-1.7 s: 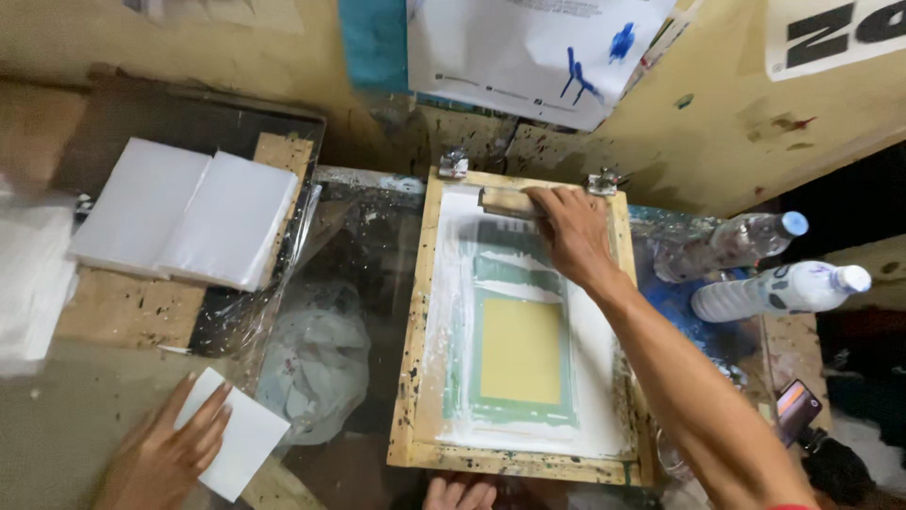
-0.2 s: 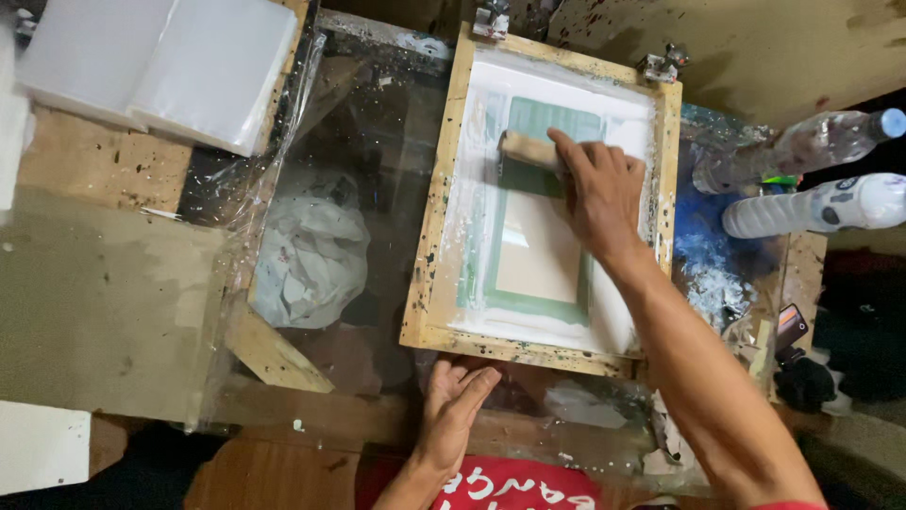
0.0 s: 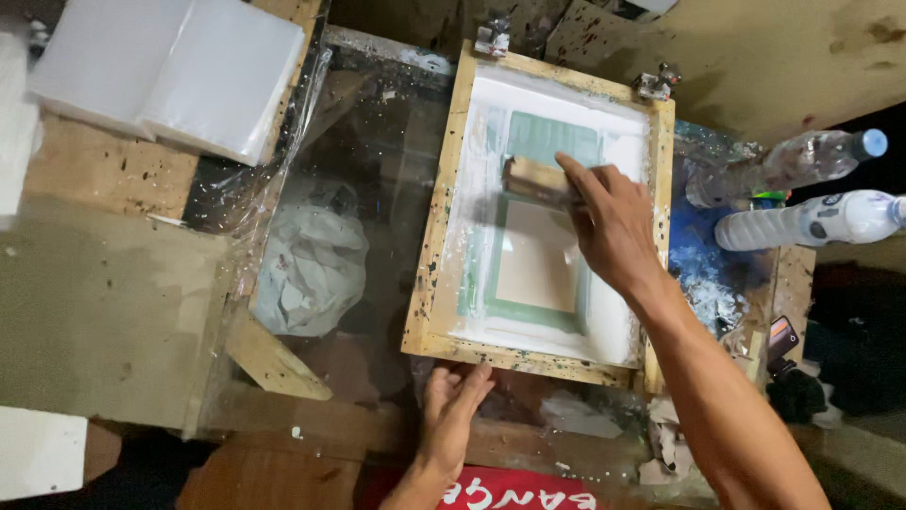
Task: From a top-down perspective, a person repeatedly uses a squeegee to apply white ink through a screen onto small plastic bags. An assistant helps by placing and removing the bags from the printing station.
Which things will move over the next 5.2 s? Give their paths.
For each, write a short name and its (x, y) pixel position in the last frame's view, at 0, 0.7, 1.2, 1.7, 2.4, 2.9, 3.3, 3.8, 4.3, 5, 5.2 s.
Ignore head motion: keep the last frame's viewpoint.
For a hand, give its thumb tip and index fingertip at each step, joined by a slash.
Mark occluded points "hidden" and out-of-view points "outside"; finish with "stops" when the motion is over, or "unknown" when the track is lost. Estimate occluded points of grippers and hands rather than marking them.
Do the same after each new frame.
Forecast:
wooden squeegee: (555, 184) (536, 253) (528, 277) (538, 257) (543, 173) (651, 288) (727, 208) (880, 46) (868, 46) (774, 170) (755, 195)
wooden screen printing frame: (544, 220) (542, 217) (535, 213) (542, 219) (538, 212) (572, 177) (627, 154) (733, 109) (710, 111) (652, 155) (639, 165)
small white-printed plastic bag: hidden hidden hidden hidden hidden hidden (534, 264) (522, 269) (523, 268) (262, 291) (221, 320)
left hand: (484, 379)/(466, 390) (481, 374)/(468, 382) (480, 369)/(464, 385) (493, 366)/(483, 380) (484, 371)/(472, 376) (528, 379)/(522, 361) (472, 227)/(473, 233) (476, 201)/(471, 187) (420, 194)/(434, 190) (144, 300)/(146, 291) (147, 341)/(79, 329)
right hand: (577, 208)/(562, 166) (549, 282)/(541, 238) (548, 302)/(535, 259) (549, 293)/(537, 239) (553, 210)/(548, 160) (680, 302)/(689, 262) unknown

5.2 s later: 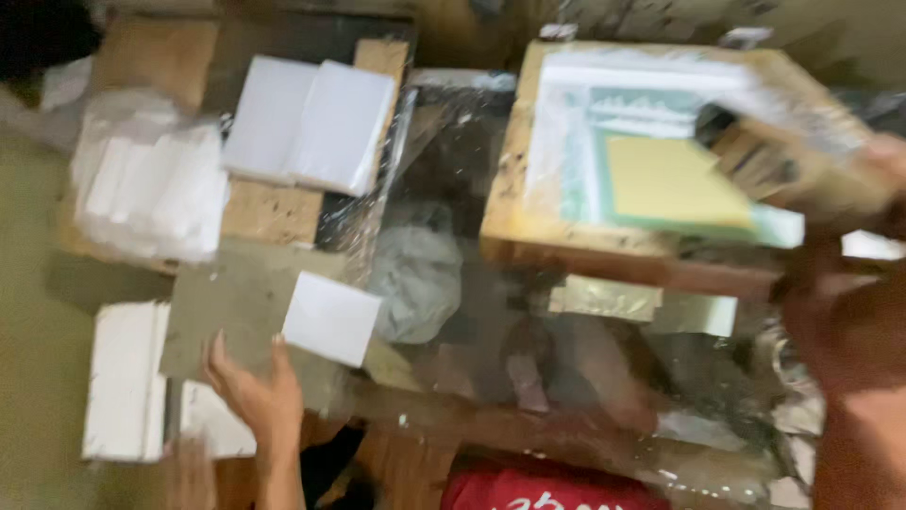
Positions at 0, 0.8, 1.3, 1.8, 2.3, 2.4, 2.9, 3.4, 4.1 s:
wooden squeegee: (793, 170) (607, 138) (608, 319) (605, 214) (598, 307) (597, 301) (598, 211) (592, 305) (597, 191)
wooden screen printing frame: (665, 159) (617, 226) (614, 217) (611, 218) stops
left hand: (286, 345)/(245, 336) (560, 398)/(527, 401) (560, 397)/(529, 404) (562, 397)/(533, 401) (549, 377)/(542, 386) (548, 377)/(542, 378) (552, 377)/(547, 375) (550, 375)/(544, 374) (558, 390)/(534, 394)
right hand: (812, 243)/(847, 197) (629, 162)/(609, 134) (633, 337)/(611, 304) (629, 231)/(612, 198) (627, 330)/(601, 285) (618, 336)/(600, 286) (620, 235)/(605, 195) (621, 321)/(594, 287) (629, 217)/(608, 180)

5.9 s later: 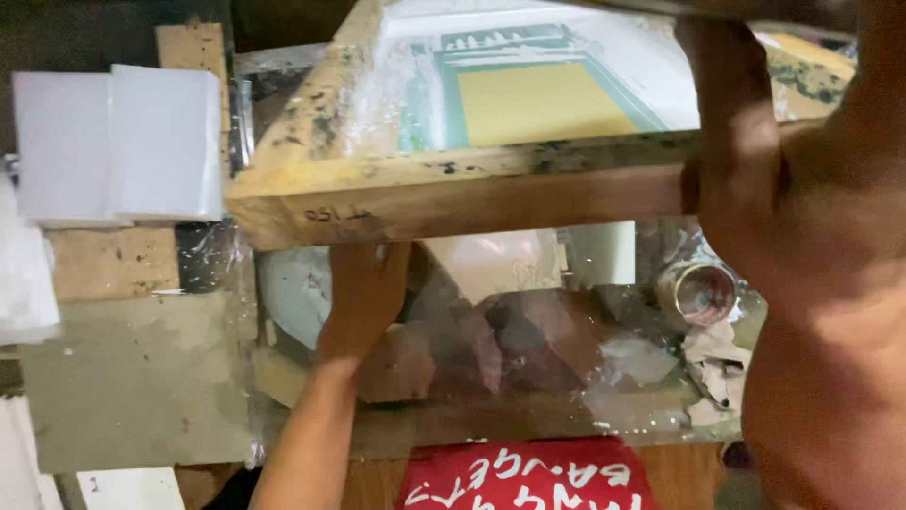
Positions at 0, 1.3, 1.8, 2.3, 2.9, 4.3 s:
wooden squeegee: (764, 11) (483, 80) (509, 282) (510, 318) (494, 192) (498, 263)
wooden screen printing frame: (545, 92) (521, 190) (509, 182) (508, 181) stops
small white-printed plastic bag: (484, 258) (123, 404) hidden hidden hidden hidden
left hand: (400, 236)/(390, 260) (326, 364)/(308, 366) (492, 381)/(470, 378) (494, 382)/(476, 373) (482, 365)/(479, 374) (480, 361)/(475, 356)
right hand: (717, 39)/outside (521, 105)/(482, 67) (540, 288)/(504, 260) (542, 325)/(508, 298) (523, 210)/(494, 171) (535, 277)/(491, 248)

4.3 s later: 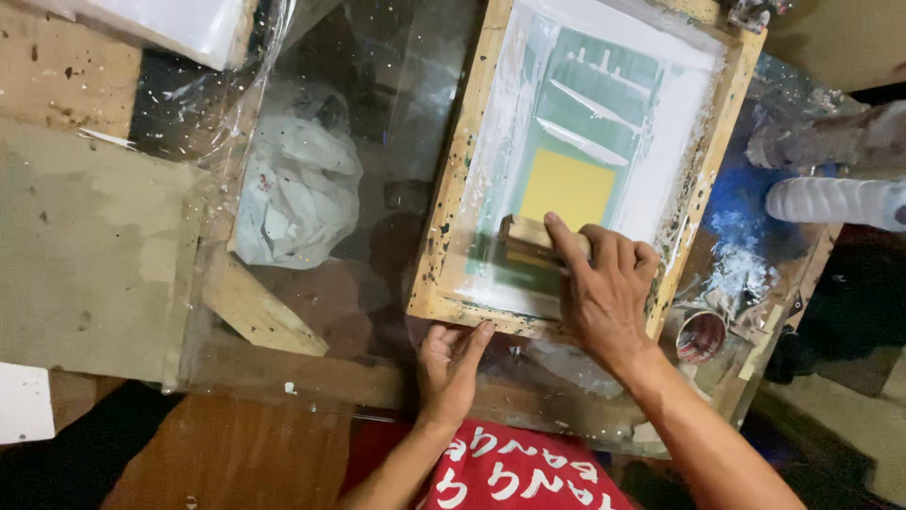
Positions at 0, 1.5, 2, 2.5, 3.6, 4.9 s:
wooden squeegee: (552, 244) hidden hidden hidden (682, 106) (568, 307)
wooden screen printing frame: (583, 156) hidden hidden hidden (582, 175) (596, 165)
small white-printed plastic bag: hidden (535, 212) (531, 215) (517, 225) (244, 237) hidden
left hand: (487, 335)/(478, 327) (523, 132)/(520, 140) (520, 135)/(516, 152) (481, 180)/(482, 129) (487, 362)/(463, 354) (500, 362)/(482, 345)

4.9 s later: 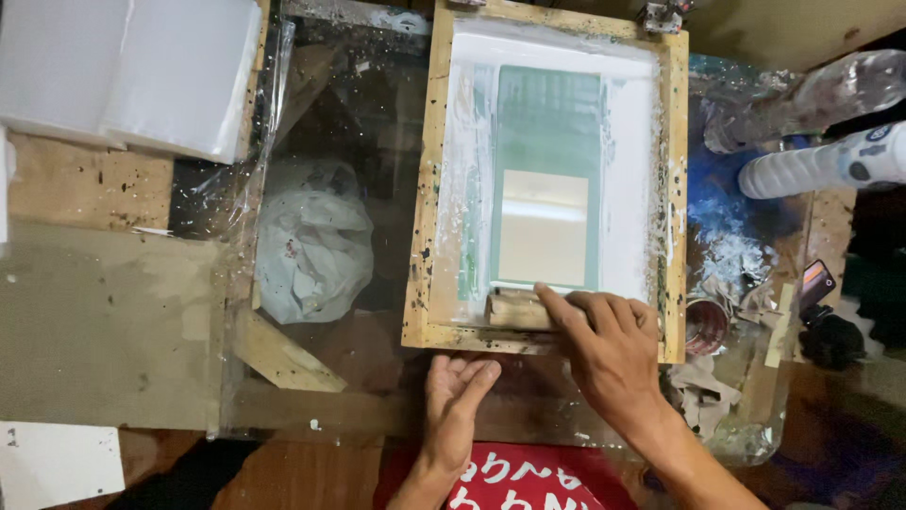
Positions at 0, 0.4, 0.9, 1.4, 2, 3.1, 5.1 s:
wooden squeegee: (541, 310) (550, 110) (531, 280) (537, 133) (533, 237) hidden hidden
wooden screen printing frame: (549, 181) (550, 181) (543, 182) (545, 177) (550, 176) (637, 72) hidden
left hand: (494, 373)/(477, 360) (488, 365)/(468, 374) (481, 350)/(470, 356) (483, 352)/(474, 356) (486, 352)/(472, 359) (502, 183)/(492, 189) (125, 386)/(87, 394)
right hand: (544, 335)/(545, 291) (569, 138)/(555, 100) (562, 304)/(530, 257) (556, 174)/(547, 121) (553, 257)/(538, 217) (865, 138)/(885, 38) unknown

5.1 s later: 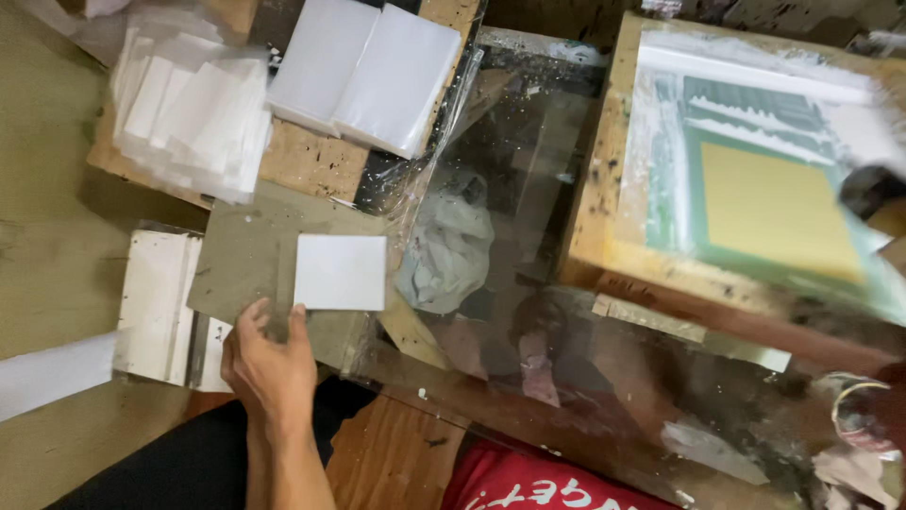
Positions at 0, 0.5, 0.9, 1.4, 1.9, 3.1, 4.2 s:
wooden squeegee: hidden (729, 257) (714, 127) (670, 325) (670, 283) (674, 233) (690, 175)
wooden screen printing frame: hidden (706, 219) (694, 233) (695, 213) (693, 216) stops
left hand: (307, 316)/(285, 315) (590, 402)/(543, 367) (590, 401)/(554, 388) (589, 397)/(554, 392) (593, 395)/(563, 384) (584, 370)/(576, 367) (586, 371)/(575, 366)

